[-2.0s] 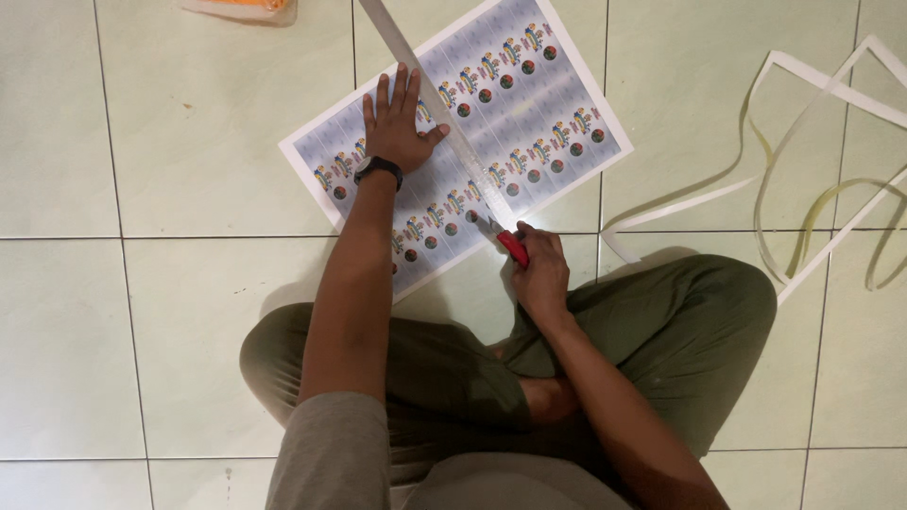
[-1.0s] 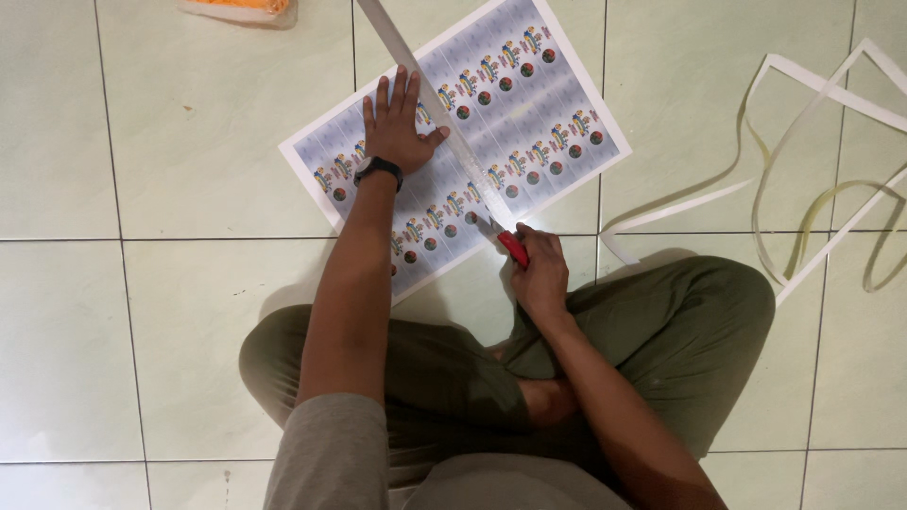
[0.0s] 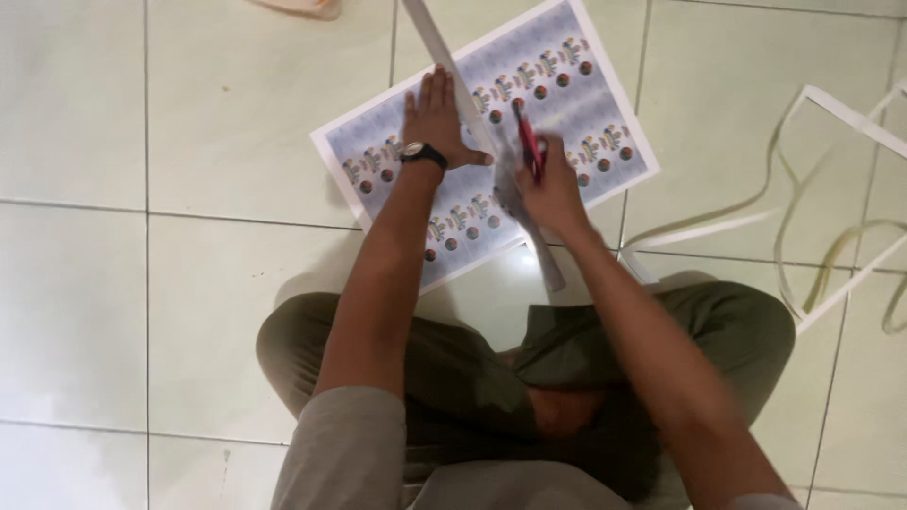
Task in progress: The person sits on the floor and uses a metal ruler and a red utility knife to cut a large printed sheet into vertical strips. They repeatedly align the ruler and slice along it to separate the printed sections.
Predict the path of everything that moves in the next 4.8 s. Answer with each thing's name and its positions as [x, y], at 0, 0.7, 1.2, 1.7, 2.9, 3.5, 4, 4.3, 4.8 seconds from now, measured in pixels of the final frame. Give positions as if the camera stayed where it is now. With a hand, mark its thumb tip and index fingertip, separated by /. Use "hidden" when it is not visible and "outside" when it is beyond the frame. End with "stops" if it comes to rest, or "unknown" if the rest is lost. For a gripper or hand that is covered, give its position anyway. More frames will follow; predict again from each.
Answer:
red utility knife: [529, 142] [473, 75] [470, 78] [492, 132] [527, 203] [536, 219] [550, 253] stops
left hand: [490, 162]/[448, 73] [493, 158]/[450, 70] [488, 162]/[449, 72] [487, 165]/[445, 74] [491, 169]/[468, 120] [497, 185]/[473, 139] stops
right hand: [523, 167]/[533, 140] [476, 90]/[471, 65] [473, 101]/[463, 61] [499, 157]/[486, 116] [534, 229]/[529, 188] [541, 244]/[538, 206] [557, 272]/[554, 239] [560, 278]/[556, 249] [565, 284]/[568, 247]

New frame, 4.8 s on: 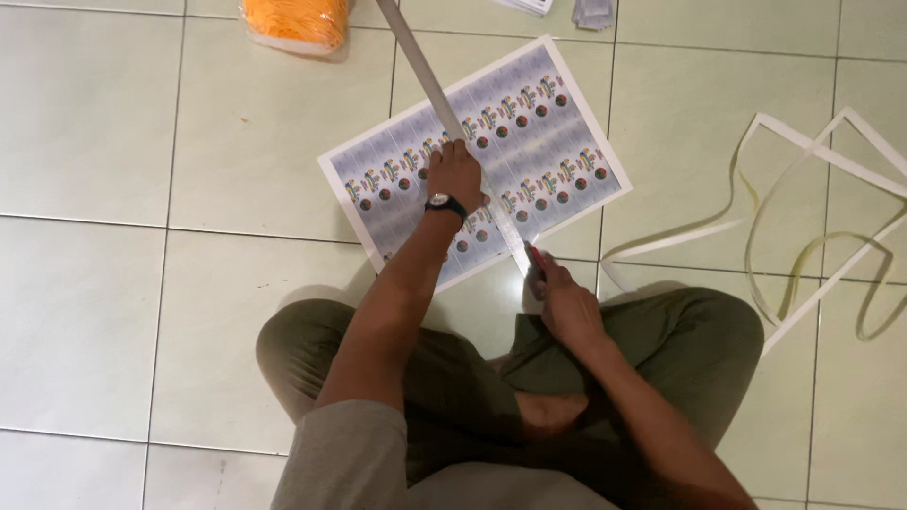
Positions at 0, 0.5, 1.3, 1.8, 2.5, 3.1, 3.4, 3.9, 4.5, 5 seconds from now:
red utility knife: [539, 262] [526, 246] [515, 251] [509, 257] [509, 261] [508, 262] [508, 264] [509, 262] [515, 195] [465, 108]
large blue printed sheet: [473, 173] [469, 173] [487, 161] stops
left hand: [487, 204]/[463, 161] [446, 212]/[416, 148] [473, 175]/[434, 118] [472, 153]/[442, 105] [473, 151]/[442, 104] [473, 153]/[442, 105] [472, 152]/[442, 105] [476, 180]/[441, 104] stops
right hand: [547, 288]/[549, 255] [525, 277]/[536, 268] [520, 269]/[531, 258] [517, 276]/[526, 262] [519, 276]/[522, 250] [517, 276]/[521, 252] [517, 277]/[519, 259] [518, 277]/[518, 259] [505, 207]/[516, 208] [465, 120]/[470, 114]

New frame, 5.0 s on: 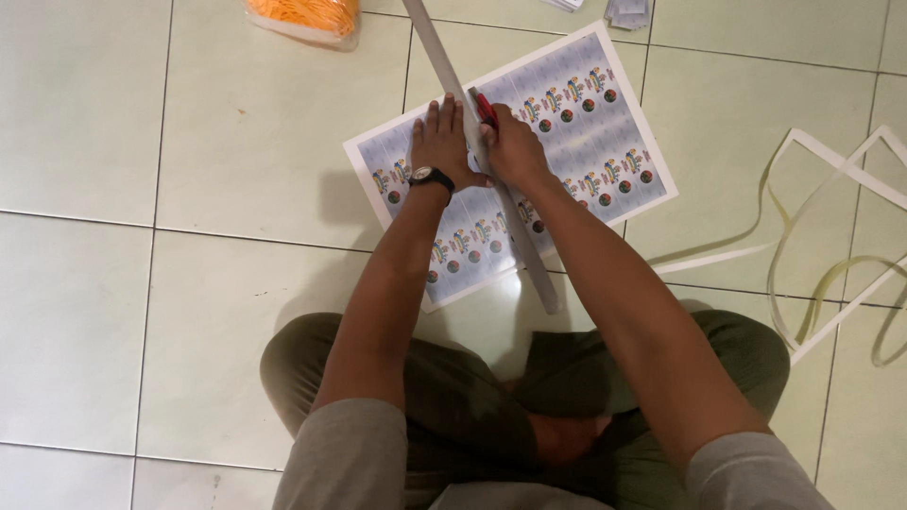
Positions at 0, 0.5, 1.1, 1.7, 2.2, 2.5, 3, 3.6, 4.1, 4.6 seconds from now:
red utility knife: [485, 111] [480, 112] [495, 155] [507, 187] [512, 195] [531, 234] [549, 272] [552, 269] [547, 269] [545, 271]
large blue printed sheet: [510, 166] [510, 166] [510, 166] [510, 166] [510, 166] [510, 166] [510, 166] [510, 166] [510, 167] [536, 155]
left hand: [492, 185]/[458, 101] [493, 184]/[458, 102] [489, 183]/[456, 102] [489, 188]/[469, 140] [497, 203]/[468, 139] [495, 202]/[467, 135] [497, 202]/[466, 137] [499, 207]/[469, 138] [439, 234]/[409, 156] [470, 218]/[440, 143]
right hand: [485, 124]/[490, 117] [482, 128]/[484, 120] [495, 171]/[501, 162] [512, 207]/[517, 188] [519, 218]/[522, 197] [533, 255]/[535, 226] [555, 299]/[559, 275] [536, 286]/[558, 274] [549, 293]/[564, 274] [539, 287]/[557, 267]

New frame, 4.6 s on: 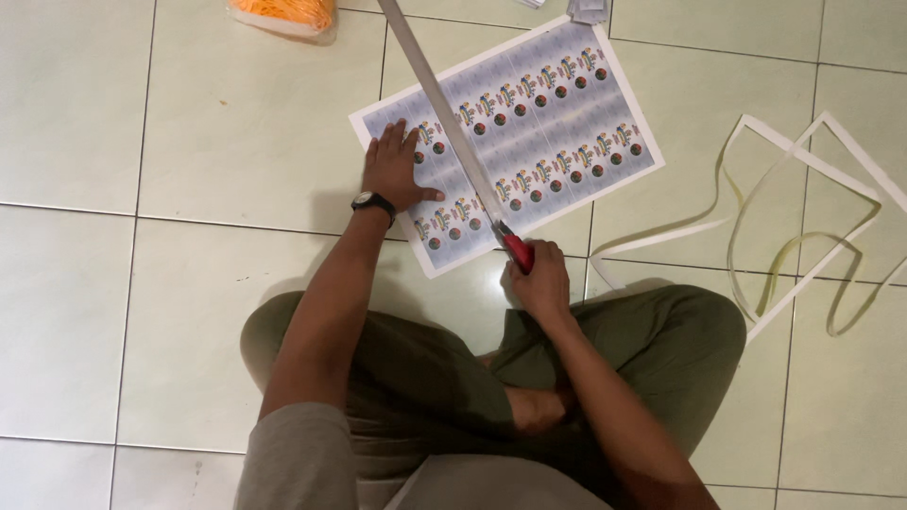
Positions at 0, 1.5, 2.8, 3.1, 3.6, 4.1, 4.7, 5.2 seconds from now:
left hand: [446, 201]/[416, 131] [470, 143]/[441, 89] [471, 143]/[444, 90] [472, 155]/[445, 89] stops

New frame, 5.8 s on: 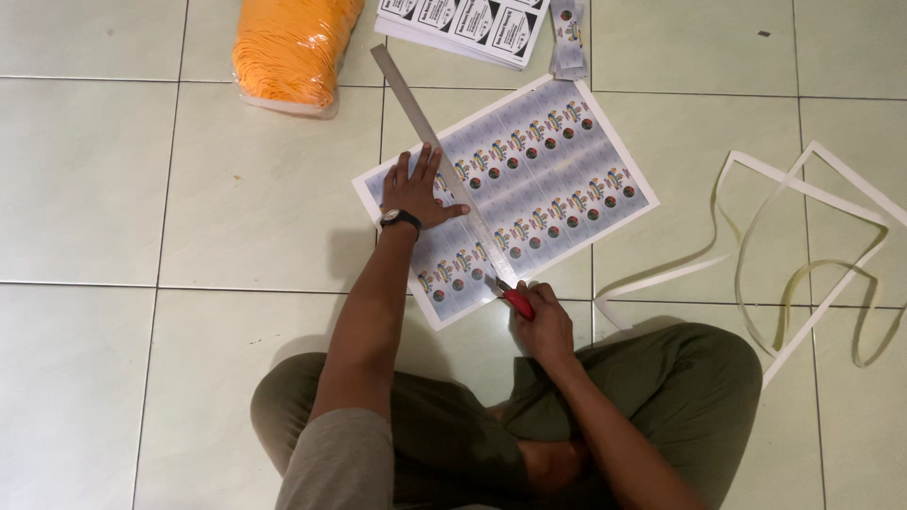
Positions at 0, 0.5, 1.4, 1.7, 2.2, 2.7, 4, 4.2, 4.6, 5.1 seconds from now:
red utility knife: [516, 300] [515, 299] [458, 153] [455, 153] [458, 164] [487, 221] [525, 289] [529, 294] [536, 294] [521, 286]
left hand: [467, 211]/[437, 151] [473, 222]/[437, 151] [471, 219]/[437, 150] [469, 217]/[437, 149] [466, 218]/[437, 149] [471, 218]/[437, 150] [480, 231]/[451, 191] [479, 231]/[451, 192] [477, 231]/[450, 183] [430, 256]/[395, 194]
right hand: [518, 308]/[519, 286] [516, 309]/[518, 288] [456, 161]/[462, 149] [453, 162]/[456, 147] [459, 178]/[461, 159] [498, 249]/[493, 220] [531, 309]/[531, 285] [539, 316]/[537, 292] [548, 320]/[548, 296] [523, 309]/[534, 299]

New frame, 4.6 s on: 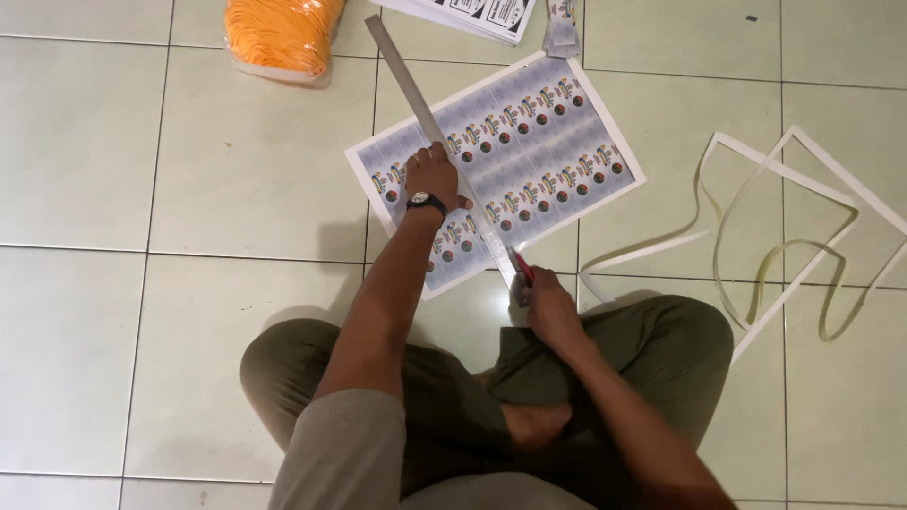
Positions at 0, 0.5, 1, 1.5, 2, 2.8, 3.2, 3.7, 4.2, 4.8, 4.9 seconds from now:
red utility knife: [522, 268] [507, 260] [502, 270] [497, 275] stops
left hand: [466, 206]/[441, 158] [419, 228]/[387, 165] [432, 219]/[398, 165] [435, 221]/[408, 156] [452, 177]/[420, 127] [452, 178]/[429, 128] stops
right hand: [532, 292]/[533, 270] [508, 282]/[519, 273] [500, 283]/[511, 267] [503, 292]/[508, 274] [501, 288]/[501, 268] stops

